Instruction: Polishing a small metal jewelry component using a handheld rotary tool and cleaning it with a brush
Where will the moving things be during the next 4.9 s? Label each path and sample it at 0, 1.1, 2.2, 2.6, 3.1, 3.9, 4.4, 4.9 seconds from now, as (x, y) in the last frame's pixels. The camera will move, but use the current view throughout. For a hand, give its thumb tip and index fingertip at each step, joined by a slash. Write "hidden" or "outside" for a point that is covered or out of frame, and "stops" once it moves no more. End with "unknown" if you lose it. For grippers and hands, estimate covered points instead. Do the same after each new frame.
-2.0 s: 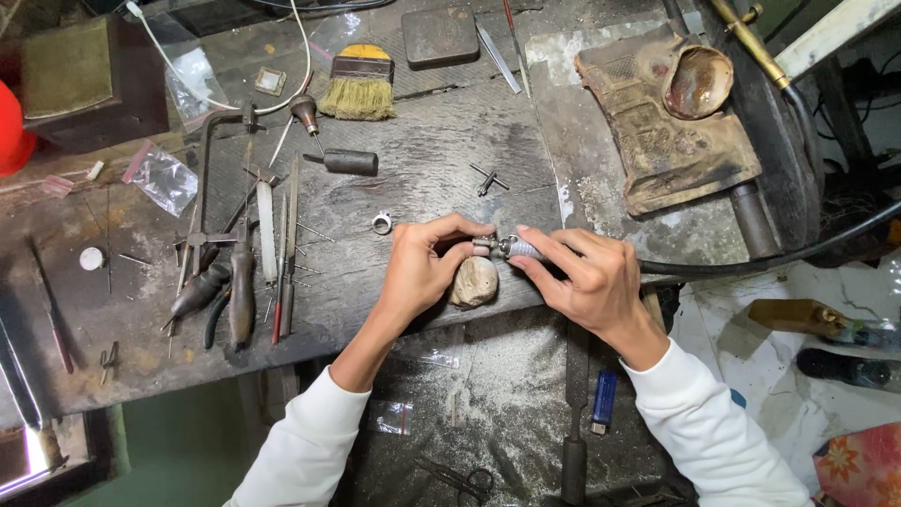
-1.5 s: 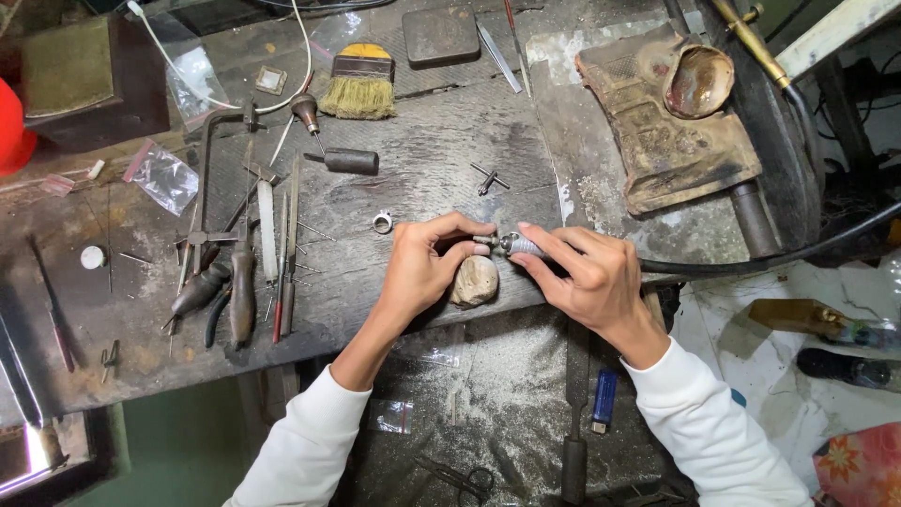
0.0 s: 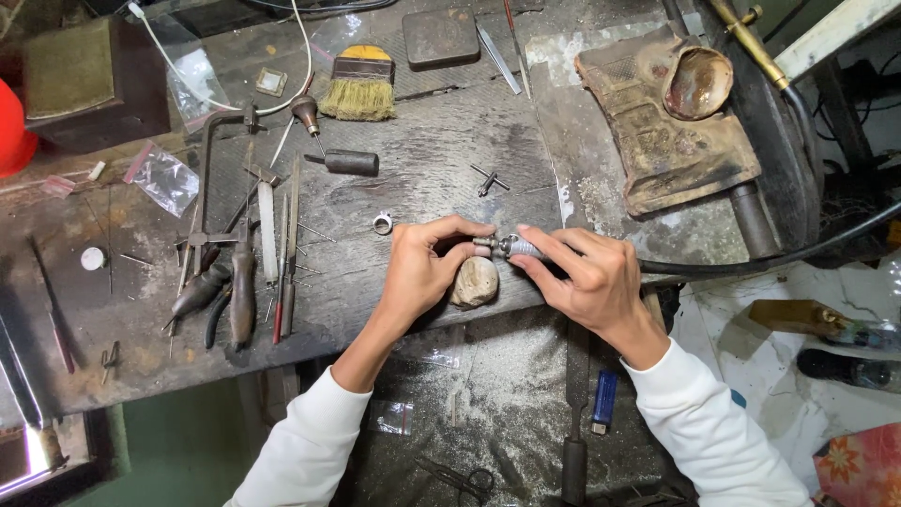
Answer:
silver rotary tool handpiece: (524, 248) (524, 247) (546, 236) (547, 236) (548, 239) (536, 254) stops
silver ring: (486, 241) (486, 240) (478, 234) (474, 234) (472, 228) (475, 239) stops
left hand: (490, 248)/(494, 231) (487, 249)/(491, 232) (483, 246)/(480, 219) (482, 245)/(477, 220) (476, 243)/(469, 211) (480, 254)/(467, 237) stops
right hand: (517, 255)/(518, 234) (519, 253)/(520, 234) (534, 242)/(543, 221) (534, 241)/(544, 221) (536, 243)/(543, 218) (526, 261)/(526, 237) (522, 262)/(521, 240) (524, 265)/(526, 244)

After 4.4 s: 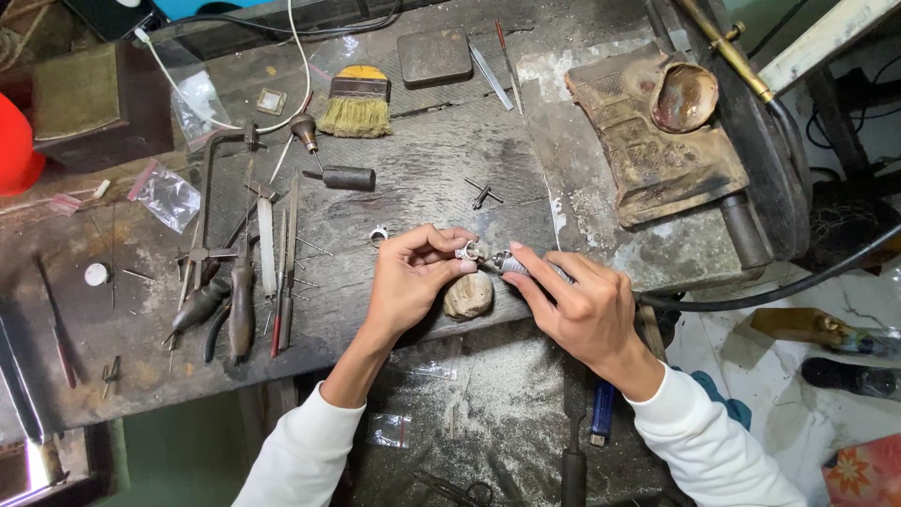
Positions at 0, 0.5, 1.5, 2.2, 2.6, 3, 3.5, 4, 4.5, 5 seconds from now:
left hand: (474, 264)/(459, 250) (474, 263)/(461, 248) (474, 262)/(470, 238) (473, 260)/(474, 237) (472, 261)/(470, 238) (472, 263)/(464, 246) (474, 265)/(461, 254) stops

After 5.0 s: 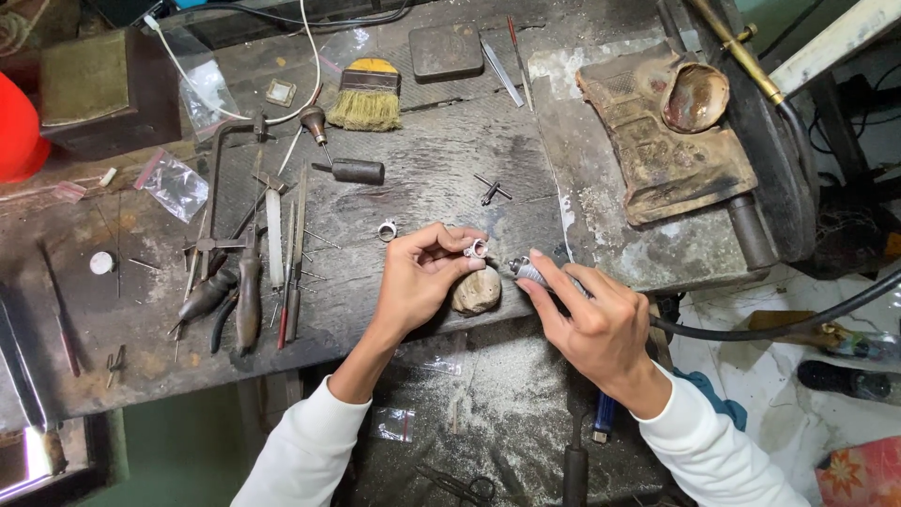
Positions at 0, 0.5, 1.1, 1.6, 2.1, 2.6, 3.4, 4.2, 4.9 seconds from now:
left hand: (483, 260)/(469, 250) (482, 259)/(480, 234) (482, 256)/(485, 230) (466, 241)/(479, 219) (480, 261)/(480, 238) (481, 263)/(473, 251) (481, 259)/(479, 238) (483, 251)/(492, 229) (481, 253)/(492, 231)

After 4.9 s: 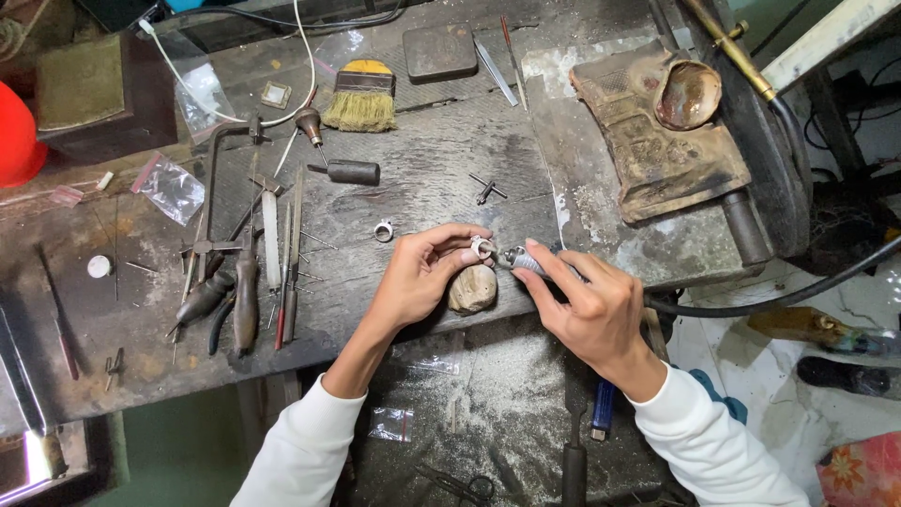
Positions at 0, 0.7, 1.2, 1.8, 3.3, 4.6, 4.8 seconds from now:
left hand: (478, 252)/(488, 230) (476, 256)/(471, 243) (479, 259)/(466, 252) (478, 258)/(465, 252) (478, 255)/(486, 234) (477, 260)/(464, 254) (475, 262)/(465, 252)

